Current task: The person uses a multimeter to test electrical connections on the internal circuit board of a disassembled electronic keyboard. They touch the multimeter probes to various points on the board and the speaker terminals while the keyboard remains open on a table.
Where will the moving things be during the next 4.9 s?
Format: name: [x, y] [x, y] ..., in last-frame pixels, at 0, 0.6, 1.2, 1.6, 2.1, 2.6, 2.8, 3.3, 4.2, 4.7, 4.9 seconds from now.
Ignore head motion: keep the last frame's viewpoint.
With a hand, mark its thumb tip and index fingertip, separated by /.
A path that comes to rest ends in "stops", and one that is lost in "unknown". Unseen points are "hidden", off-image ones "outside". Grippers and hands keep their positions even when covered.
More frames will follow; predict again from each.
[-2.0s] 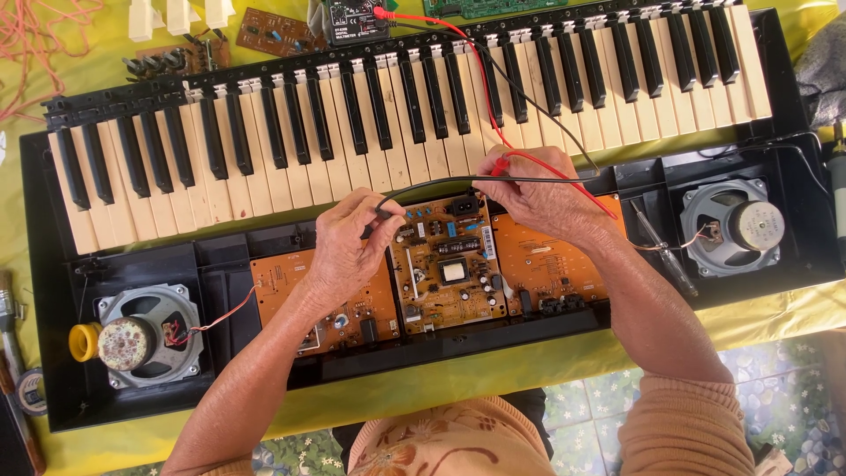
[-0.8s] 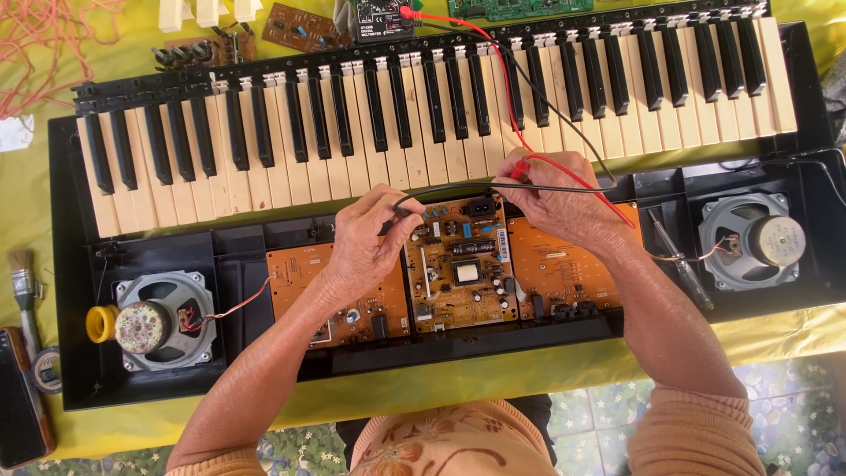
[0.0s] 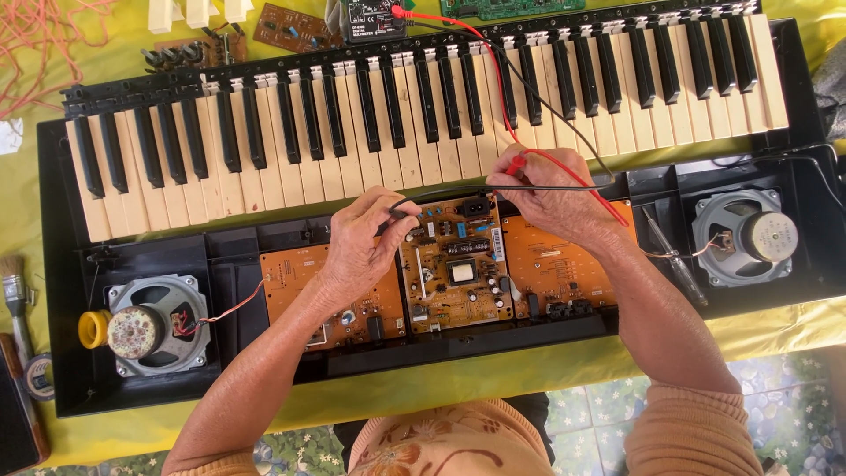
red multimeter probe: [516, 165] [486, 198] [499, 189] [520, 167] [504, 178] [506, 176] [502, 178] [498, 178] [509, 168] stops
right hand: [494, 174]/[500, 181] [461, 208]/[458, 204] [469, 198]/[467, 196] [489, 179]/[498, 187] [482, 185]/[497, 190] [482, 188]/[496, 193] [481, 185]/[493, 193] [480, 187]/[492, 192] [488, 173]/[493, 178] stops

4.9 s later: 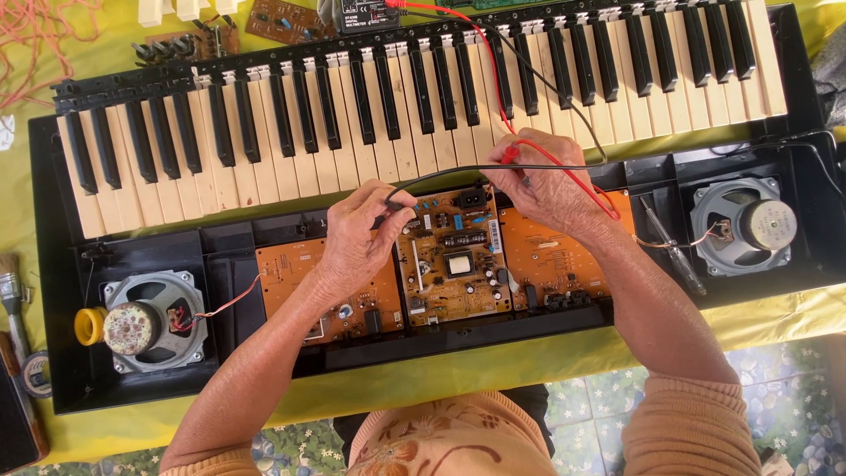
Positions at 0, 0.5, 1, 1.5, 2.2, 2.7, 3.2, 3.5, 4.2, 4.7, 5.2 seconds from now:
red multimeter probe: [509, 156] [498, 174] [498, 171] [501, 171] [511, 157] [498, 178] [500, 181] [501, 178] [515, 161] [518, 158] [522, 161]
right hand: [482, 160]/[490, 169] [478, 179]/[487, 183] [480, 180]/[489, 178] [481, 178]/[488, 180] [485, 164]/[491, 167] [471, 185]/[470, 186] [470, 188]/[469, 184] [477, 186]/[487, 187] [486, 168]/[492, 176] stops

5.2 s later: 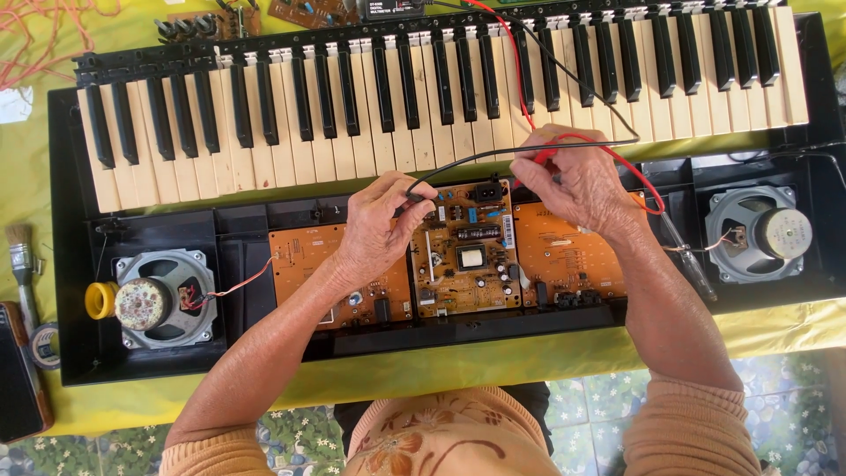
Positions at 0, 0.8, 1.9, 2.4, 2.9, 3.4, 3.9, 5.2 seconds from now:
red multimeter probe: [543, 156] [522, 172] [540, 160] [523, 172] [526, 171] [524, 172] [543, 157] [523, 172]
right hand: [511, 164]/[514, 167] [498, 177]/[506, 178] [510, 164]/[512, 172] [498, 177]/[507, 184] [498, 181]/[505, 187] [500, 177]/[507, 183] [512, 162]/[515, 167] [497, 181]/[501, 183]

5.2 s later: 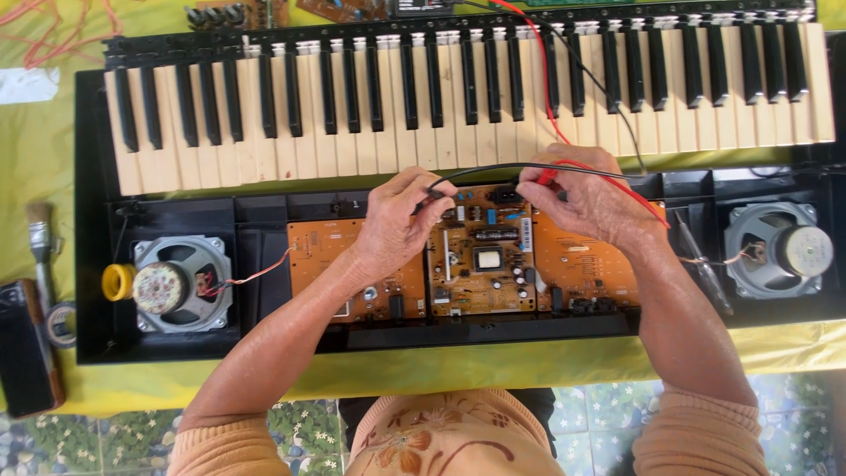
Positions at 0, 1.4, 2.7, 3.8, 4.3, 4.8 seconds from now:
red multimeter probe: [546, 176] [576, 145] [550, 162] stops
right hand: [519, 183]/[523, 186] [562, 145]/[553, 143] [531, 161]/[534, 161] stops

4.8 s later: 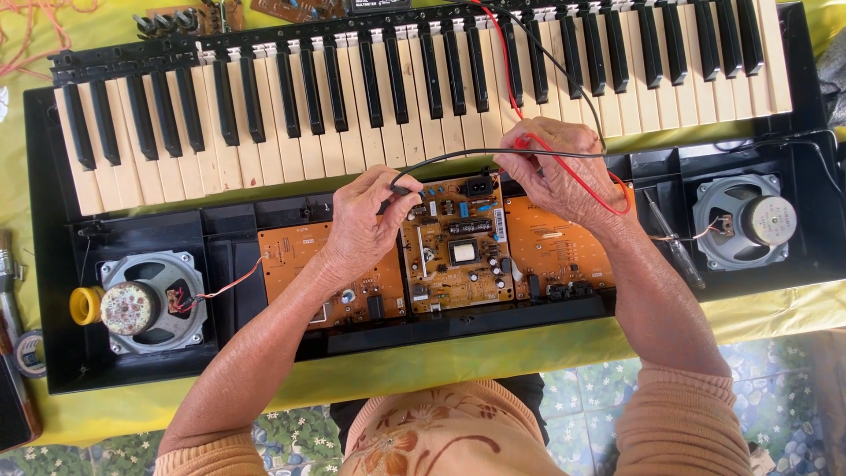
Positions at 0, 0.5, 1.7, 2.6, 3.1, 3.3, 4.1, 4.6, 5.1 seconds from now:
red multimeter probe: [520, 145] [514, 148] [508, 154] [500, 164] [515, 161] [525, 148] [522, 147] [519, 150] [518, 153]
right hand: [499, 149]/[503, 150] [495, 152]/[499, 156] [491, 154]/[512, 164] [479, 174]/[499, 177] [488, 167]/[502, 172] [497, 151]/[509, 157] [496, 147]/[504, 153] [494, 150]/[502, 155] [493, 155]/[504, 162]

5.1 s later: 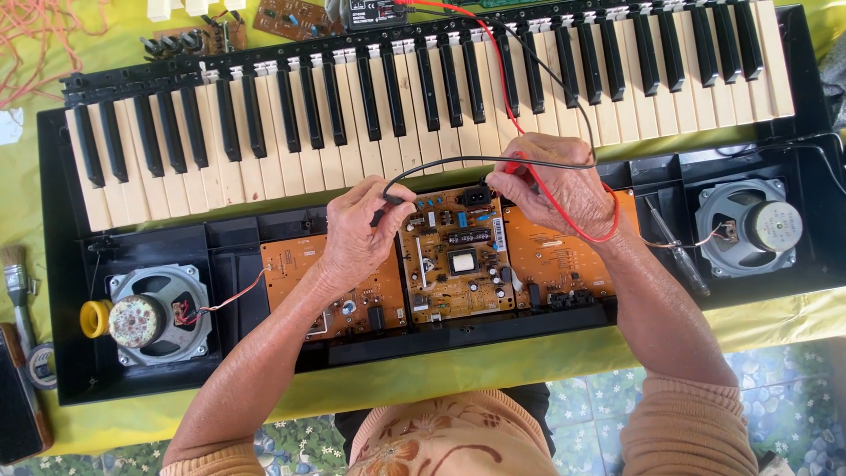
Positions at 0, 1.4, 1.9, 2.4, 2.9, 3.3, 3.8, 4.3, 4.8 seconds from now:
red multimeter probe: [513, 164] [502, 171] [498, 169] [539, 176] [509, 167] [514, 170] [520, 160] stops
black multimeter probe: [389, 202] [389, 204] [386, 205] [426, 189] [390, 195] stops
left hand: [410, 200]/[413, 197] [410, 203]/[413, 200] [413, 202]/[415, 201] [438, 194]/[438, 195] [403, 200]/[399, 203] [409, 198]/[409, 199] stops
right hand: [488, 167]/[499, 173] [486, 180]/[502, 181] [485, 180]/[495, 181] [522, 182]/[530, 181] [497, 175]/[501, 170] [502, 174]/[504, 173] [500, 157]/[507, 158] stops

